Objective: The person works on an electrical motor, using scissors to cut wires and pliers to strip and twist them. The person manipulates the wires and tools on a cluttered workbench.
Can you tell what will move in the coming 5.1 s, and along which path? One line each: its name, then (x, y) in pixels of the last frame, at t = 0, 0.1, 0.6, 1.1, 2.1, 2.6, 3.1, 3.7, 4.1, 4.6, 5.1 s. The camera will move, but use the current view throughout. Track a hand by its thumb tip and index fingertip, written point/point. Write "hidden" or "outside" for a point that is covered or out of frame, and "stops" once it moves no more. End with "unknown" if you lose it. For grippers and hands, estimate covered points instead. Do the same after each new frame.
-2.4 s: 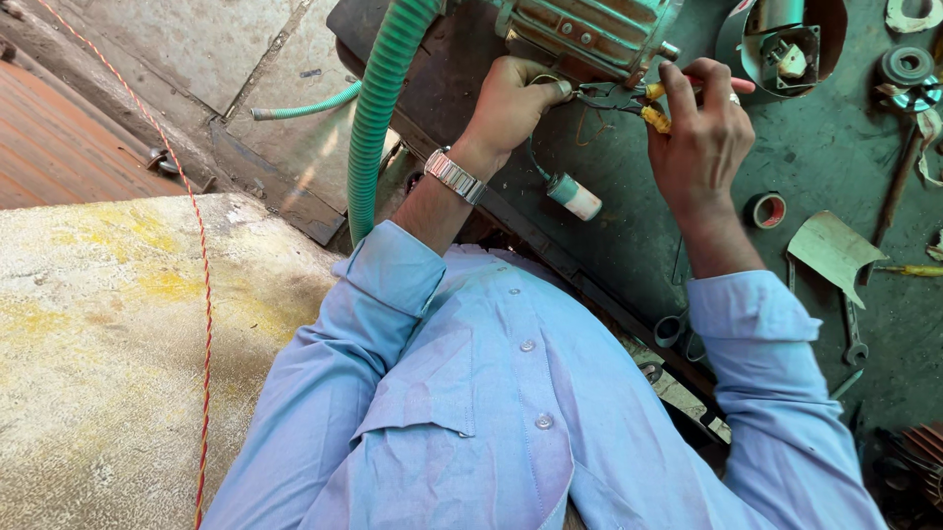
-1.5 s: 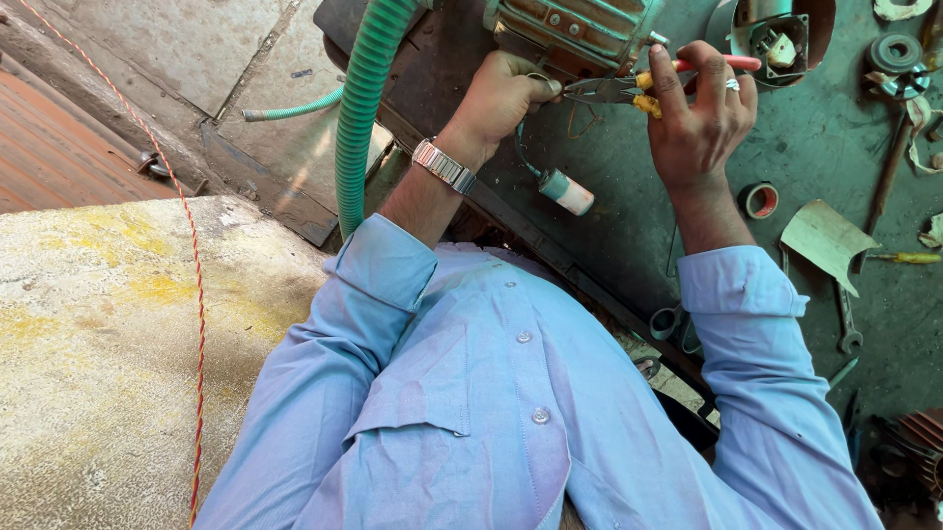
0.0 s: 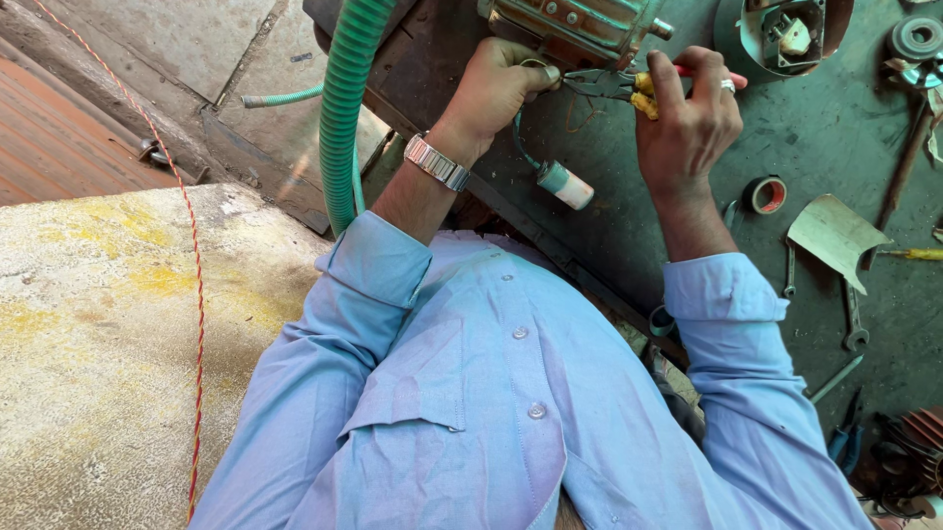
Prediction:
red and yellow handled pliers: (637, 85) (635, 93) (694, 154) (680, 178) (685, 196) stops
thin yellowish motor lead wires: (558, 77) (564, 76) (572, 87) (583, 84) (583, 84) (583, 84) (583, 84) (583, 84) (583, 84) (583, 84) (559, 95)
left hand: (557, 70)/(564, 76) (558, 66)/(557, 62) (529, 97)/(524, 92) (538, 162)/(535, 160) (612, 268)/(581, 263) (621, 271)/(591, 263) (619, 278)/(590, 267) (619, 280)/(589, 269) (614, 263)/(583, 257) (551, 233)/(564, 174) (561, 164)/(562, 110)
right hand: (646, 88)/(656, 63) (629, 101)/(647, 80) (665, 167)/(668, 157) (643, 211)/(673, 174) (666, 242)/(671, 236) (756, 340)/(757, 333) (784, 308)/(797, 304) (830, 284)/(858, 283) (779, 316)/(815, 318) (646, 211)/(666, 198) (564, 113)/(564, 115)

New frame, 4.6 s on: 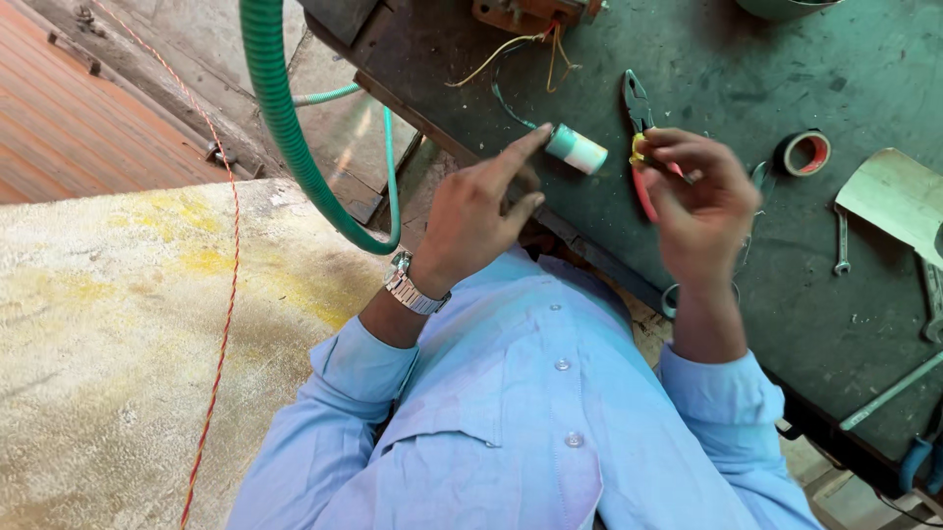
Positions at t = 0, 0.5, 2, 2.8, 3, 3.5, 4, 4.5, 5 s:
thin yellowish motor lead wires: (533, 47) (523, 57) (515, 50) (525, 64) (524, 62) (526, 56) (537, 67) (538, 52) (537, 51)
left hand: (541, 200)/(545, 138) (549, 129)/(543, 73) (524, 101)/(539, 78) (532, 151)/(545, 124) (528, 135)/(534, 107) (517, 129)/(523, 101) (540, 166)/(558, 146) (527, 104)/(525, 95) (539, 83)/(544, 52)
right hand: (645, 167)/(663, 150) (553, 77)/(557, 79) (553, 87)/(556, 79) (558, 83)/(551, 88) (552, 84)/(553, 94) (560, 80)/(560, 95) (558, 70)/(556, 60) (559, 86)/(561, 76) (560, 87)/(559, 78)

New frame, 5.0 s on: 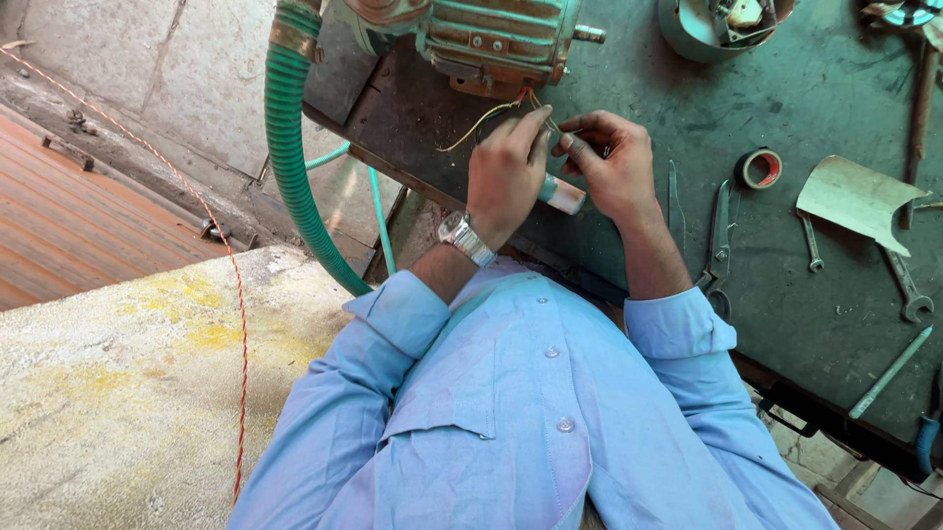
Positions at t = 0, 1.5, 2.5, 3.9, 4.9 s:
thin yellowish motor lead wires: (542, 115) (545, 105) (545, 103) (541, 101) (549, 97)
left hand: (543, 139)/(545, 112) (541, 112)/(535, 101) stops
right hand: (561, 140)/(559, 132) (565, 134)/(560, 116) (548, 116)/(544, 114) (554, 116)/(550, 112) (564, 104)/(559, 106)

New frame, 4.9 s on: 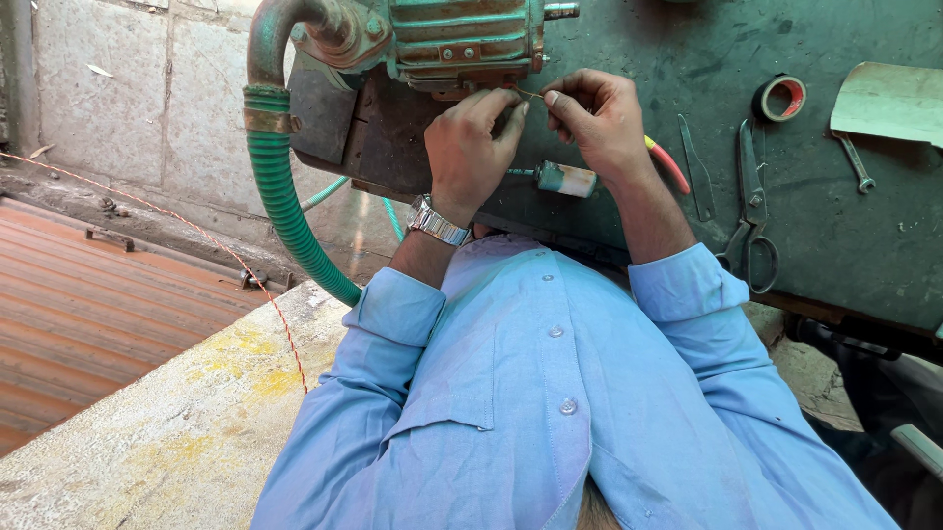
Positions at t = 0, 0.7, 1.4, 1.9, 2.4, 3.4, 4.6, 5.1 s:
thin dark metal blade: (695, 168) (695, 168) (695, 168) (666, 153) (471, 123) (346, 122) (258, 121) (288, 118)
thin yellowish motor lead wires: (530, 94) (525, 93) (540, 101) (534, 130) (522, 121) (497, 107) stops
left hand: (526, 107)/(516, 104) (523, 106)/(505, 107) (514, 100)/(509, 92) (514, 114)/(512, 110) (514, 117)/(509, 109) (492, 117)/(488, 114) (490, 112)/(492, 108) (494, 111)/(495, 104)
right hand: (548, 96)/(544, 98) (545, 101)/(544, 100) (675, 131)/(686, 124) (701, 167)/(711, 163) (536, 134)/(540, 136) (537, 123)/(524, 121) (502, 114)/(502, 104) (503, 113)/(502, 101)

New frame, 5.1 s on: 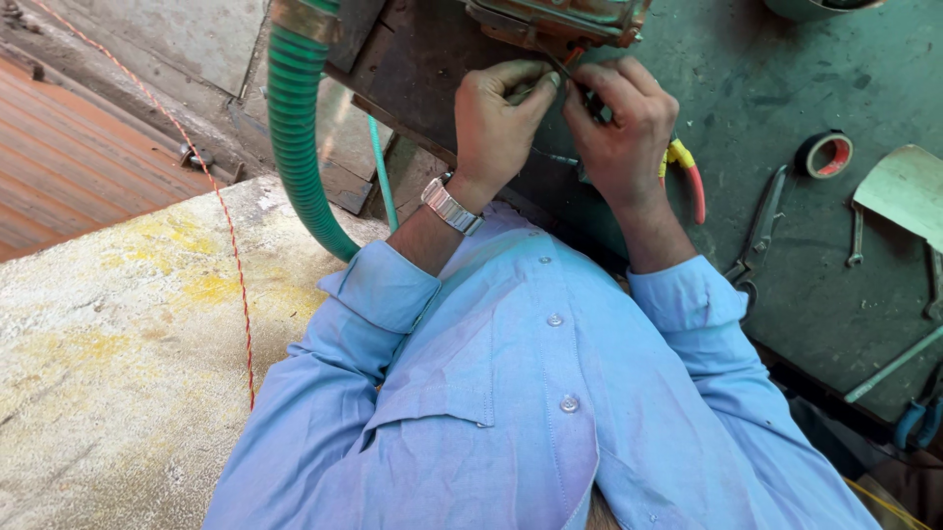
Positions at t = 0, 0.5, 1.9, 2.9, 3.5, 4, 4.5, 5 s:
thin dark metal blade: (573, 81) (569, 77) (581, 81) (578, 77) (578, 74) (575, 76) (577, 69) (583, 64)

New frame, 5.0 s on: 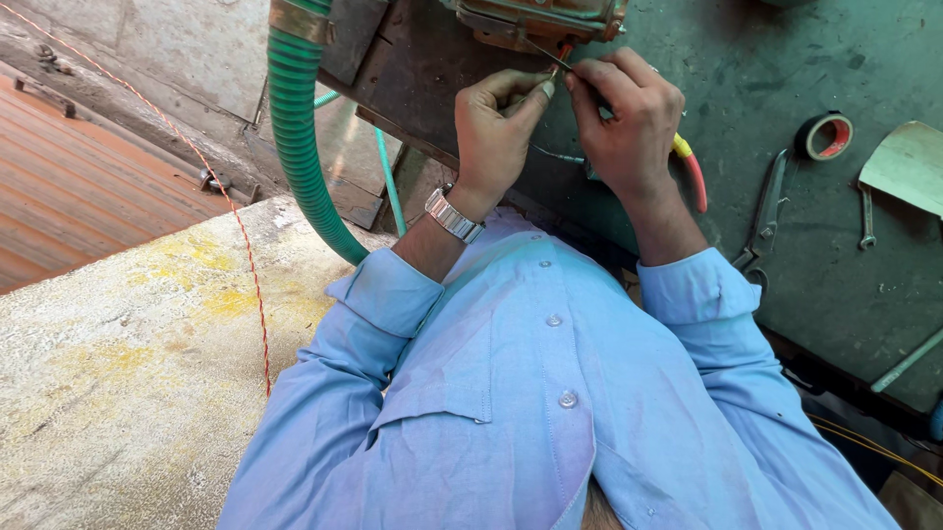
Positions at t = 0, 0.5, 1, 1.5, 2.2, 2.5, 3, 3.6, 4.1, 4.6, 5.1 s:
thin dark metal blade: (569, 69) (566, 80) (567, 75) (561, 80) (562, 72) (560, 74) (584, 70) (564, 77) (561, 79) (563, 86) (624, 73)
right hand: (574, 82)/(579, 77) (571, 90)/(576, 81) (568, 86)/(573, 78) (564, 87)/(569, 79) (565, 82)/(567, 73) (565, 84)/(567, 75) (585, 82)/(591, 74) (561, 82)/(565, 73) (564, 86)/(569, 78) (566, 88)/(570, 80) (622, 84)/(625, 79)

